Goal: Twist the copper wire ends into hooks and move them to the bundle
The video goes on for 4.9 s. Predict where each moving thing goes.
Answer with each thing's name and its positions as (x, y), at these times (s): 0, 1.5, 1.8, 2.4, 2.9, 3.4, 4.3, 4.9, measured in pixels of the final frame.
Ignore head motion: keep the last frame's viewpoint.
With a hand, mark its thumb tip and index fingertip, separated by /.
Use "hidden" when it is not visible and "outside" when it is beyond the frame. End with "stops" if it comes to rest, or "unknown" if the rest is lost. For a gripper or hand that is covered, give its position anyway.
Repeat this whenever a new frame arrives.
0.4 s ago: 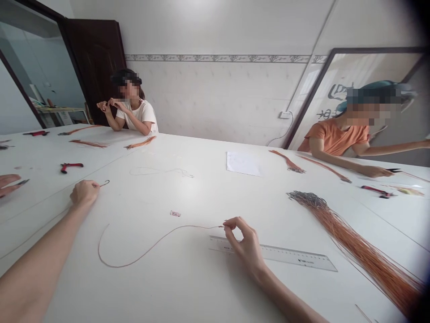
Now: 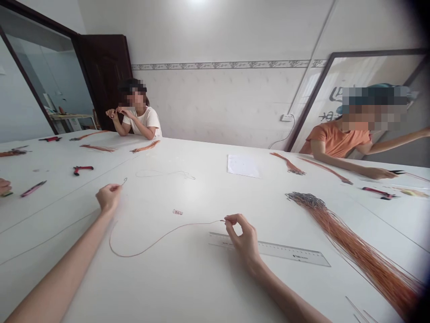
copper wire with metal hook: (160, 239) (385, 267) hidden hidden hidden hidden hidden hidden
copper wire with metal hook: hidden (145, 246) (149, 241) (148, 242) (148, 240) (149, 238) (155, 235) (162, 231)
right hand: (229, 221)/(226, 223) (329, 199)/(331, 203) (321, 196)/(318, 195) (222, 230)/(215, 231) (222, 231)/(217, 233) (222, 230)/(219, 235) (222, 230)/(219, 235) (220, 229)/(215, 231)

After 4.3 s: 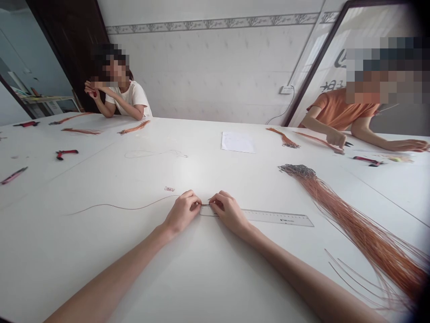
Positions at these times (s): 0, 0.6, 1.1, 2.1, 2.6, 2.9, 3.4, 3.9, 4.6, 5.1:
copper wire with metal hook: (138, 208) (140, 205) (148, 203) (152, 204) stops

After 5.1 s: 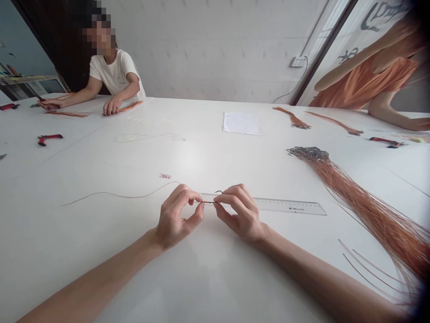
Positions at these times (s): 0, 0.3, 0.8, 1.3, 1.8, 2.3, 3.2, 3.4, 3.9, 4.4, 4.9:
copper wire with metal hook: (140, 196) (140, 197) (141, 197) (140, 197) (140, 196) (141, 197) (140, 198) (140, 197) (138, 197) (147, 209) (142, 216)
copper wire with metal hook: hidden hidden hidden hidden hidden hidden (22, 190) (22, 190) (22, 190) (22, 190) outside
left hand: (199, 201)/(202, 207) (199, 201)/(202, 206) (200, 201)/(202, 205) (200, 201)/(202, 207) (200, 201)/(201, 207) (200, 201)/(201, 207) (200, 201)/(199, 208) (201, 201)/(200, 208) (201, 200)/(200, 204) (116, 157)/(116, 154) (69, 168)/(71, 170)
right hand: (217, 200)/(216, 204) (217, 200)/(215, 204) (217, 200)/(215, 204) (216, 200)/(214, 204) (216, 199)/(214, 204) (215, 200)/(215, 205) (215, 200)/(214, 205) (216, 201)/(214, 205) (215, 198)/(211, 201) (226, 184)/(223, 188) (224, 182)/(220, 184)

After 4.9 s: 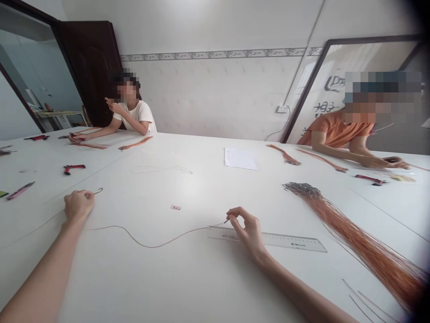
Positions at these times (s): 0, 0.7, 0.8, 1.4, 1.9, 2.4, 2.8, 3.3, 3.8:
copper wire with metal hook: (158, 246) (164, 254) (174, 256) hidden (353, 241) hidden hidden hidden hidden
copper wire with metal hook: (34, 231) (59, 250) (85, 271) (138, 278) (136, 273) (131, 279) (131, 281) stops
left hand: (93, 196)/(94, 197) (129, 191)/(130, 191) (159, 191)/(159, 192) (209, 222)/(206, 228) (211, 231)/(211, 237) (208, 218)/(209, 225) (211, 221)/(213, 225) (206, 223)/(211, 228) (206, 223)/(211, 227)
right hand: (231, 216)/(227, 217) (222, 218)/(224, 219) (235, 213)/(236, 215) outside (317, 186)/(318, 190) (247, 199)/(247, 205) (222, 217)/(225, 224) stops

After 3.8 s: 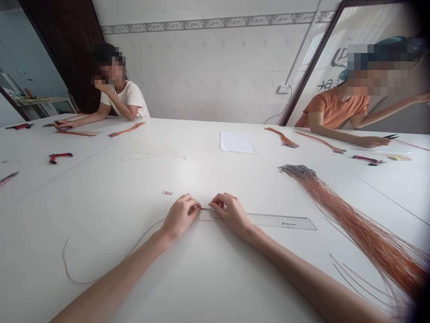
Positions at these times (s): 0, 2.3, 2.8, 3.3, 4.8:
copper wire with metal hook: (114, 268) (127, 254) (128, 252) (128, 256) (119, 267)

